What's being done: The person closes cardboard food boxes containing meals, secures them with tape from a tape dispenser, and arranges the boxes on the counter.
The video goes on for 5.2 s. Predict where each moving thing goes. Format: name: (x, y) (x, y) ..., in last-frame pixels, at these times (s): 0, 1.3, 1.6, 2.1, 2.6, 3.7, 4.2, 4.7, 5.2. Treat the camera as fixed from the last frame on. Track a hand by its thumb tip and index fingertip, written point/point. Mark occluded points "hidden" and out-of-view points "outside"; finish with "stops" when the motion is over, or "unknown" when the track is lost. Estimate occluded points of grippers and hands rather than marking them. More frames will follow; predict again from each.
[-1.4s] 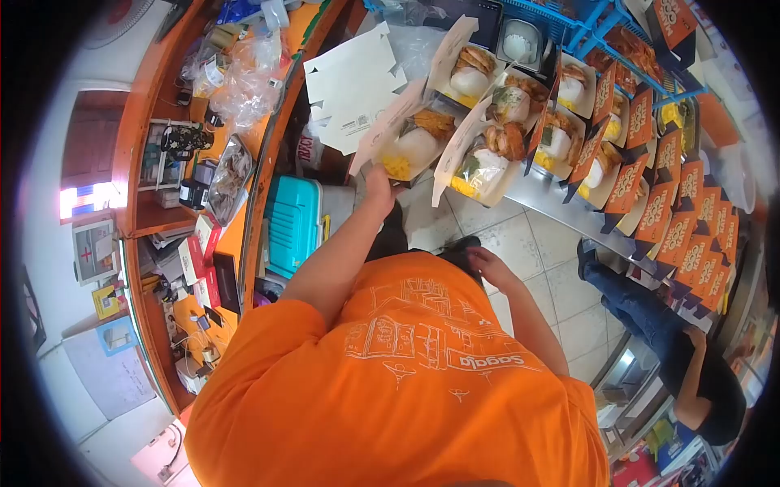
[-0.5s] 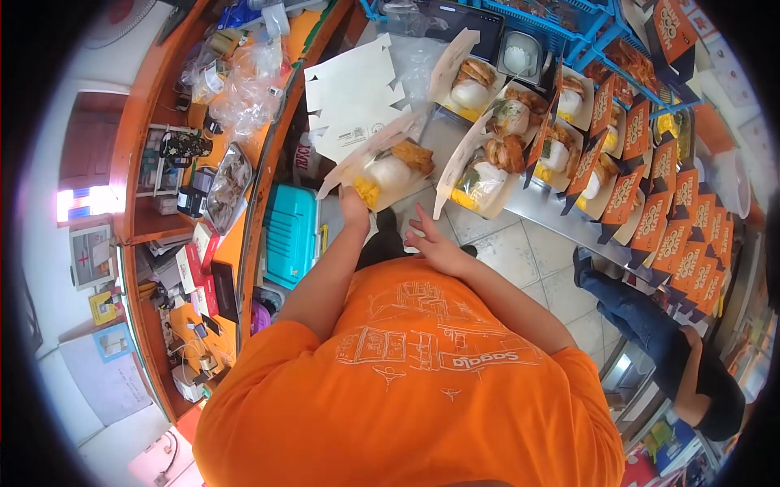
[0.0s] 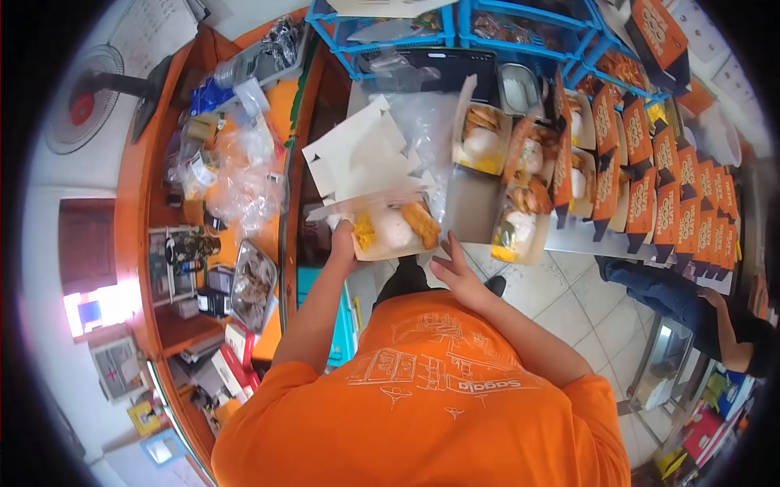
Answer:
orange Mang Katsu meal box: (392, 228) (379, 162) (366, 158) (379, 163) stops
left hand: (351, 220)/(360, 210) (346, 169)/(351, 164) (328, 152)/(328, 141) (357, 172)/(360, 153) (361, 161)/(363, 147) (356, 176)/(375, 162) (356, 179)/(373, 162) (480, 243)/(486, 218) (469, 205)/(498, 191)
right hand: (428, 262)/(447, 232) (405, 187)/(407, 185) (406, 175)/(415, 163) (395, 188)/(407, 173) (402, 167)/(422, 158) (384, 189)/(381, 155) (394, 192)/(402, 172) (518, 260)/(528, 255) (532, 240)/(545, 228)

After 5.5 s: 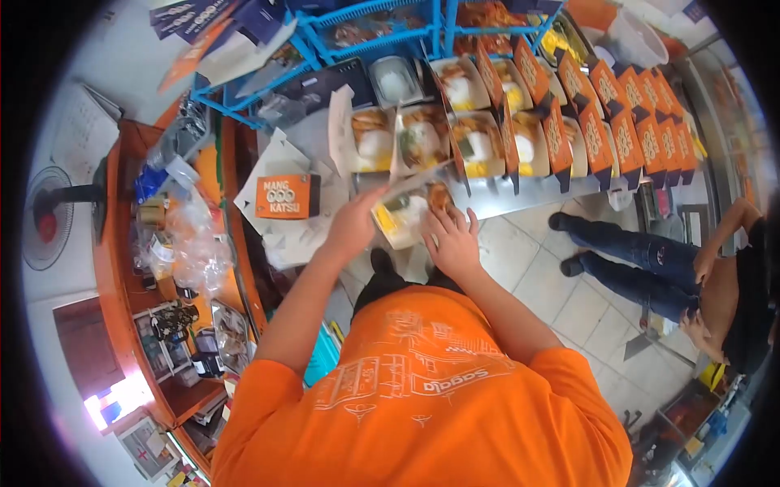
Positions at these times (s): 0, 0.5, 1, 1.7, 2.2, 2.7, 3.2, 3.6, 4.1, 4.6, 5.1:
orange Mang Katsu meal box: (414, 209) (412, 210) (407, 205) (403, 203) (411, 211) (405, 219) (405, 209) (409, 216) (411, 229) (247, 196) (287, 143)
left hand: (365, 214)/(383, 187) (400, 255)/(410, 234) (385, 218)/(377, 195) (390, 211)/(380, 187) (387, 207)/(380, 194) (395, 237)/(396, 202) (384, 232)/(407, 218) (398, 254)/(406, 217) (409, 255)/(410, 216) (253, 221)/(240, 187) (288, 171)/(294, 139)
right hand: (430, 232)/(431, 214) (430, 219)/(439, 206) (426, 214)/(446, 202) (422, 204)/(437, 191) (431, 203)/(448, 198) (422, 235)/(416, 200) (418, 234)/(406, 209) (423, 242)/(408, 213) (430, 256)/(414, 227) (379, 208)/(376, 187) (381, 193)/(379, 186)

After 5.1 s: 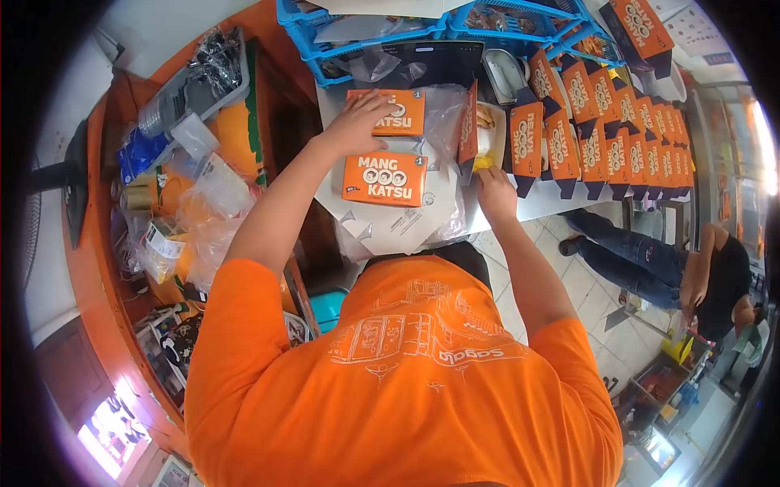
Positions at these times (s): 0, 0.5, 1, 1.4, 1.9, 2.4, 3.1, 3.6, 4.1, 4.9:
orange Mang Katsu meal box: (484, 134) (480, 135) (483, 134) (481, 142) (477, 138) (482, 178) (507, 218) (534, 211) (503, 206) (502, 205)
left hand: (383, 145)/(397, 109) (394, 211)/(398, 187) (480, 214)/(478, 218) (472, 174)/(468, 179) (482, 171)/(472, 168) (470, 218)/(462, 216) (475, 225)/(466, 222) (470, 210)/(458, 203) (486, 222)/(478, 199) (498, 206)/(472, 191)
right hand: (483, 183)/(480, 176) (493, 113)/(491, 101) (485, 155)/(476, 149) (474, 123)/(476, 116) (466, 105)/(471, 107) (492, 131)/(485, 125) (538, 213)/(534, 206) (573, 190)/(569, 181) (525, 209)/(534, 194) (522, 199)/(529, 188)

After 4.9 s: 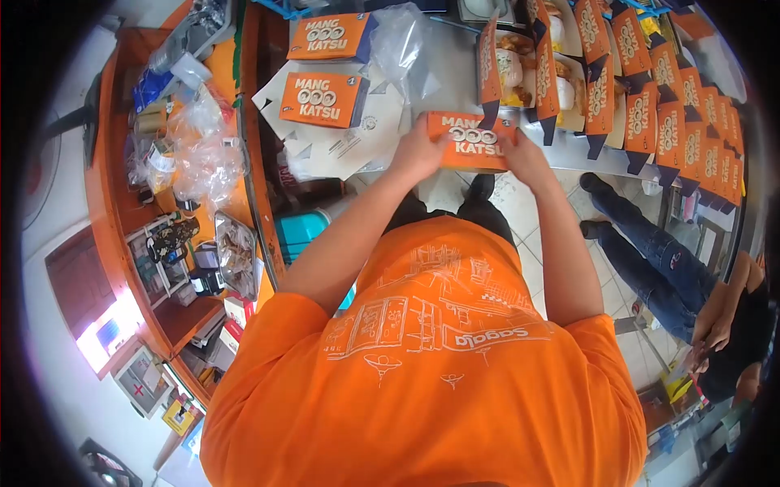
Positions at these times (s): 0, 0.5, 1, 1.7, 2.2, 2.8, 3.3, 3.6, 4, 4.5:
left hand: (451, 137)/(428, 119) (451, 175)/(467, 139) (447, 171)/(468, 146) (450, 162)/(464, 140) (474, 16)/(465, 29) (470, 17)/(468, 31) (469, 18)/(466, 31) (467, 17)/(463, 30) (457, 17)/(456, 29) (459, 15)/(457, 28)
right hand: (497, 139)/(515, 130) (479, 175)/(485, 128) (486, 168)/(479, 137) (542, 57)/(537, 48) (511, 2)/(521, 2) outside outside outside outside outside

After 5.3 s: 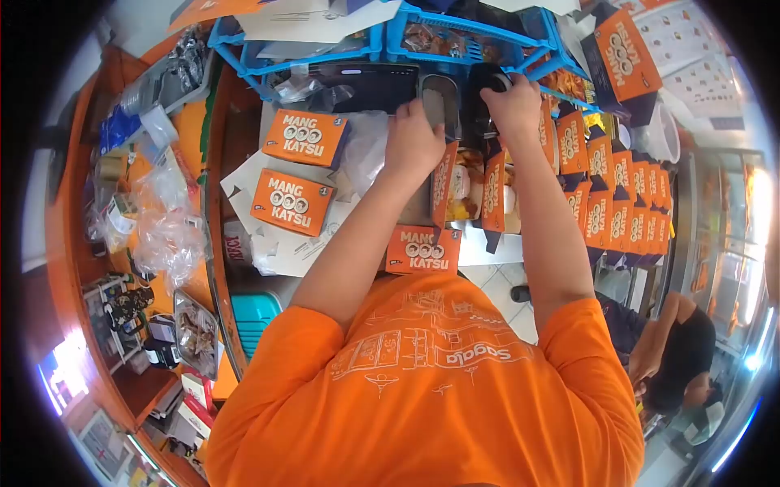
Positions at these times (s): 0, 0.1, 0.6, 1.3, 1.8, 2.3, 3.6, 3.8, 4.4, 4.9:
black tape dispenser: (490, 95) (488, 88) (396, 93) (181, 273) (173, 279) (184, 258) (272, 241) stops
left hand: (445, 128)/(415, 99) (482, 119)/(448, 74) (427, 115)/(379, 83) (207, 279)/(198, 253) (202, 289)/(189, 257) (212, 269)/(201, 242) (283, 250)/(293, 260) (282, 245)/(295, 256) (264, 268)/(263, 274) (285, 223)/(309, 198)
right hand: (486, 91)/(514, 77) (491, 85)/(519, 70) (435, 89)/(445, 38) (198, 270)/(195, 254) (166, 270)/(186, 260) (204, 261)/(215, 262) (302, 263)/(305, 266) (306, 257)/(307, 259) (318, 250)/(319, 253) (350, 216)/(343, 218)

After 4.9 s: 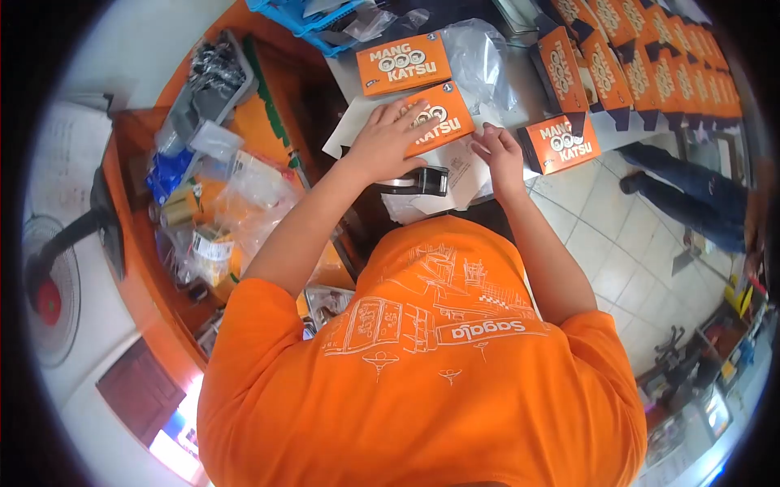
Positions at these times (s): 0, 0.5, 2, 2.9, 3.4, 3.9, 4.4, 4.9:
left hand: (420, 158)/(439, 121) (426, 146)/(448, 117) (374, 176)/(369, 152) (545, 198)/(539, 169) (559, 166)/(557, 130) (548, 162)/(555, 131) (352, 204)/(337, 184) (381, 197)/(367, 170)
right hand: (488, 127)/(479, 132) (450, 137)/(459, 149) (461, 192)/(459, 194) (567, 185)/(559, 193) (564, 165)/(557, 173) (563, 164)/(569, 176) (463, 184)/(457, 177) (454, 189)/(458, 192)

